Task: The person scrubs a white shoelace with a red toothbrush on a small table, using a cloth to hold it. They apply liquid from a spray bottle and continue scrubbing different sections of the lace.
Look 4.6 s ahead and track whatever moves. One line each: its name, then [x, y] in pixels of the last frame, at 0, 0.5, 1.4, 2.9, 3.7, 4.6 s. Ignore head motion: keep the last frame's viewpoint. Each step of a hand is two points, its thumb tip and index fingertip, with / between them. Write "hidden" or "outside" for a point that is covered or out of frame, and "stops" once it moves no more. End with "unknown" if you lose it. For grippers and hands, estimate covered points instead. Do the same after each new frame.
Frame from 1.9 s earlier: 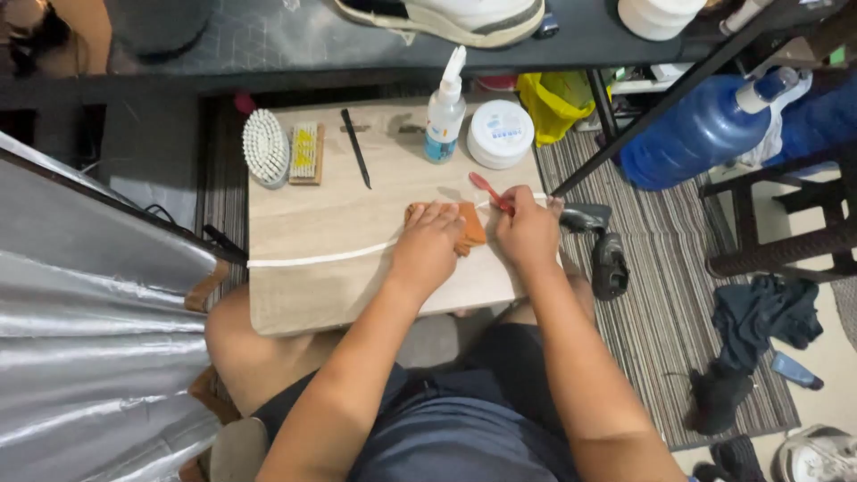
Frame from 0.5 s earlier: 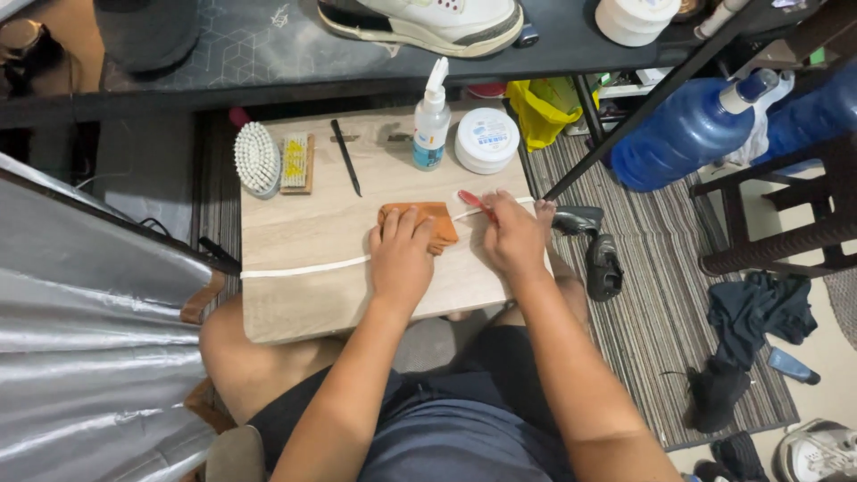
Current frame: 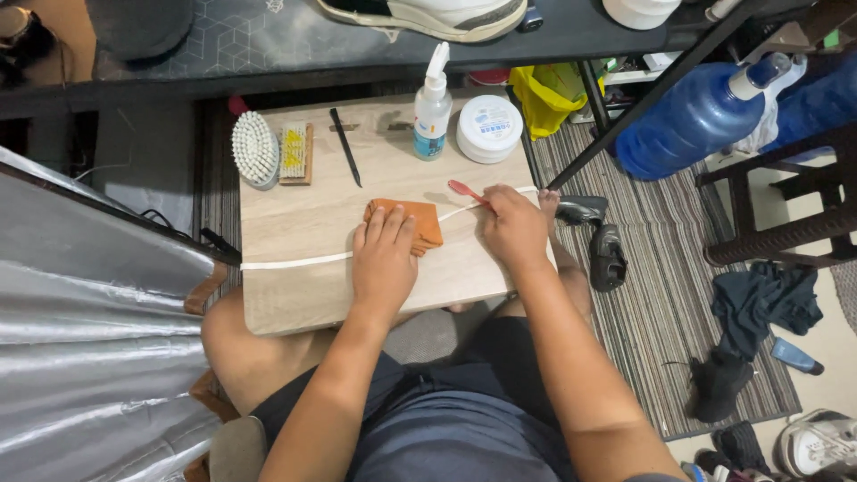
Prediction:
red toothbrush: [479, 199] [478, 196] [479, 194] [499, 205] stops
spray bottle with blue label: [433, 114] [433, 114] [433, 114] [433, 114] [433, 114] [495, 223]
left hand: [407, 248]/[414, 219] [414, 265]/[406, 227] [437, 246]/[422, 212] [429, 243]/[418, 210] [420, 252]/[419, 211] [421, 251]/[412, 211]
right hand: [491, 205]/[482, 204] [492, 203]/[483, 201] [491, 201]/[483, 196] [515, 219]/[509, 201] [470, 174]/[490, 144] [486, 184]/[481, 178]

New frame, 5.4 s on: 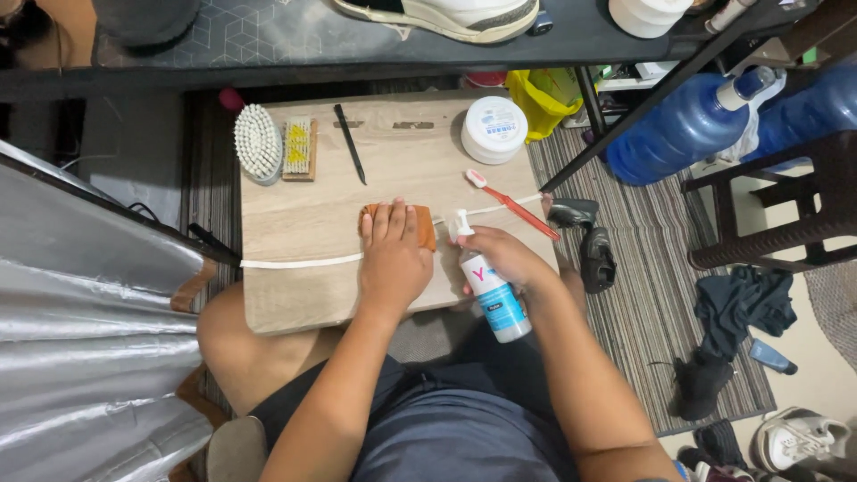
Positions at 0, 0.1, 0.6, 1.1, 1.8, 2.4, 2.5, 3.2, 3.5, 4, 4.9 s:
red toothbrush: [513, 205] [513, 205] [513, 205] [513, 205] [513, 205] [496, 197] [494, 200] [448, 242] [465, 240] [446, 245] [487, 229]
spray bottle with blue label: [489, 284] [489, 284] [502, 278] [508, 271] [435, 123] stops
right hand: [462, 240]/[455, 242] [461, 240]/[454, 243] [476, 235]/[467, 237] [485, 228]/[477, 229] [426, 104]/[439, 78] [506, 226]/[514, 204] [513, 223]/[512, 207] [460, 271]/[448, 241] [477, 276]/[468, 251] [455, 280]/[445, 252] [491, 261]/[486, 241]

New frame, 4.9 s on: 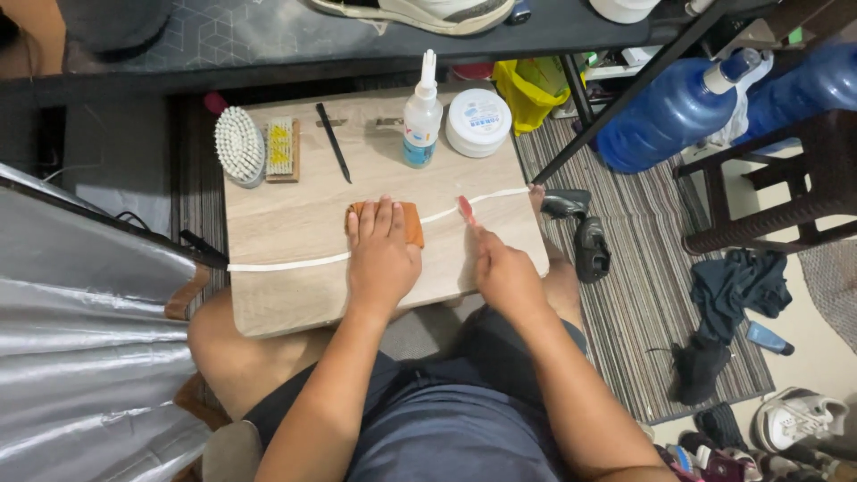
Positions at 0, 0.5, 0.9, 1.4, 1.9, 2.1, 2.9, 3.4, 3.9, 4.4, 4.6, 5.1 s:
red toothbrush: [471, 222] [458, 221] [432, 233] [456, 221] [470, 219] [459, 223] [432, 239] [458, 220] [454, 220] [433, 228] [459, 217] [437, 227]
right hand: [483, 255]/[476, 236] [469, 252]/[464, 238] [447, 269]/[439, 245] [470, 262]/[466, 236] [483, 254]/[478, 235] [473, 258]/[467, 235] [449, 268]/[443, 251] [467, 248]/[466, 233] [466, 248]/[463, 238] [449, 256]/[446, 242] [472, 247]/[471, 233] [454, 256]/[450, 242]

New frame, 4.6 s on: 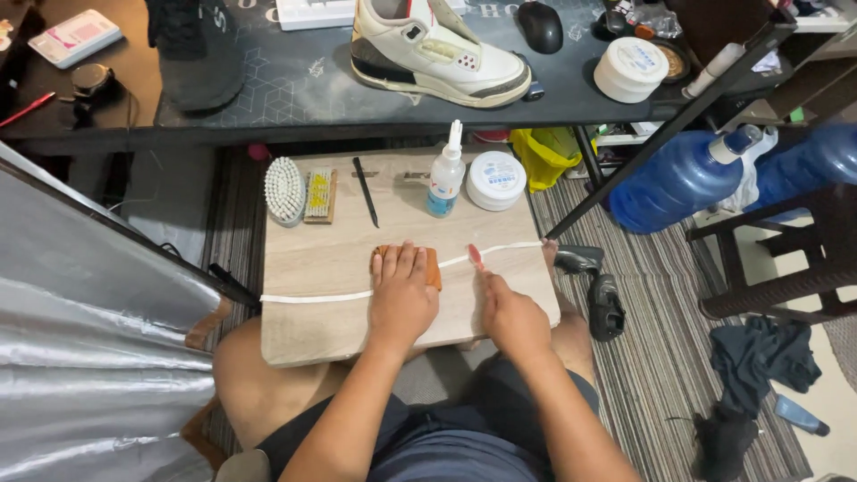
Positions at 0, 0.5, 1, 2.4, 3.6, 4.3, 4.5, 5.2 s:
red toothbrush: [479, 265] [458, 273] [452, 278] [452, 277] [448, 277] [450, 275] [477, 264] [467, 269]
right hand: [490, 295]/[489, 283] [473, 303]/[470, 290] [469, 310]/[463, 297] [465, 306]/[460, 292] [465, 304]/[461, 294] [467, 304]/[462, 292] [491, 293]/[488, 280] [479, 298]/[475, 285]

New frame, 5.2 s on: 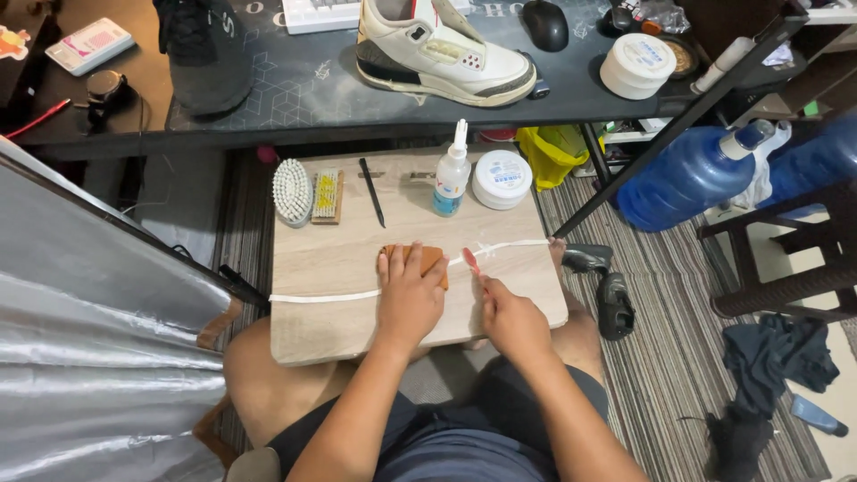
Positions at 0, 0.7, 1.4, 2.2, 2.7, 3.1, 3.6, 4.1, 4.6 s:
red toothbrush: [475, 269] [463, 276] [474, 270] [490, 265] [472, 270] [457, 281] [483, 267] [456, 279] [461, 276]
right hand: [488, 298]/[483, 285] [477, 307]/[474, 294] [488, 299]/[485, 289] [502, 290]/[501, 281] [486, 300]/[484, 289] [473, 308]/[468, 295] [495, 296]/[492, 282] [471, 307]/[466, 295] [477, 308]/[471, 291]

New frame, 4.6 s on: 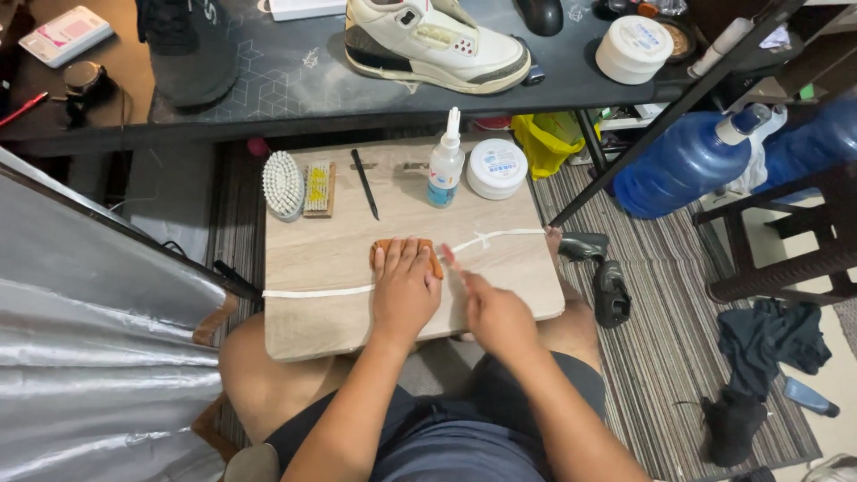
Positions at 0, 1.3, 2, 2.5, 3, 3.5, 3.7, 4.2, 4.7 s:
orange cloth: [406, 257] [406, 258] [405, 257] [398, 261] [376, 260] [382, 266] stops
red toothbrush: [457, 266] [456, 264] [474, 257] [453, 272] [431, 283] [460, 266] [454, 262] [469, 261] [474, 264]
left hand: [427, 274]/[426, 248] [428, 274]/[427, 248] [426, 274]/[426, 249] [426, 281]/[421, 260] [398, 268]/[401, 263] [409, 288]/[402, 255] stops
right hand: [472, 298]/[466, 281] [466, 299]/[463, 278] [485, 289]/[478, 269] [467, 298]/[461, 286] [449, 317]/[442, 296] [472, 296]/[468, 281] [469, 298]/[464, 279] [477, 294]/[476, 277] [482, 296]/[482, 284]

